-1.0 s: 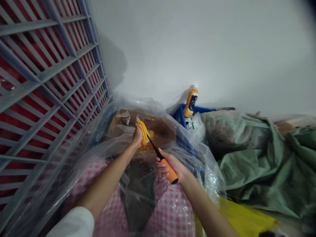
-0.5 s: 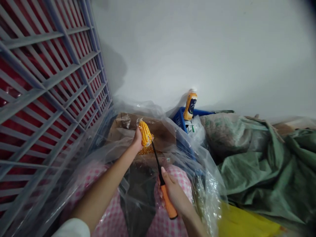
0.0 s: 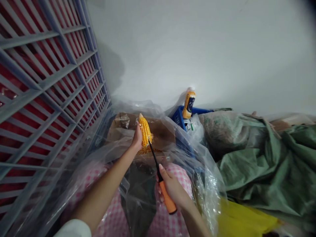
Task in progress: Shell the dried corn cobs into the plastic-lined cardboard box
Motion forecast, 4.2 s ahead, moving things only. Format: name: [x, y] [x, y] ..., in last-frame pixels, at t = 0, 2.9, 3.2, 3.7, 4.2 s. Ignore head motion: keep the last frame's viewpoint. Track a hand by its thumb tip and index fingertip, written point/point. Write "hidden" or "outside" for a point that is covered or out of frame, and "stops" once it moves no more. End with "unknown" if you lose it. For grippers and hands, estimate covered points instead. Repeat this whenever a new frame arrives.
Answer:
yellow dried corn cob: [145, 131] [143, 126] [145, 126] [146, 123] [140, 124]
orange-handled screwdriver: [161, 180] [157, 172] [157, 174] [151, 179] [150, 175]
left hand: [138, 123]/[147, 124] [138, 118]/[144, 121] [141, 118]/[143, 124] [148, 122]/[145, 122] [132, 116]/[143, 117]
right hand: [158, 166]/[154, 178] [156, 160]/[151, 172] [156, 162]/[151, 173] [150, 164]/[147, 179] [150, 162]/[146, 178]

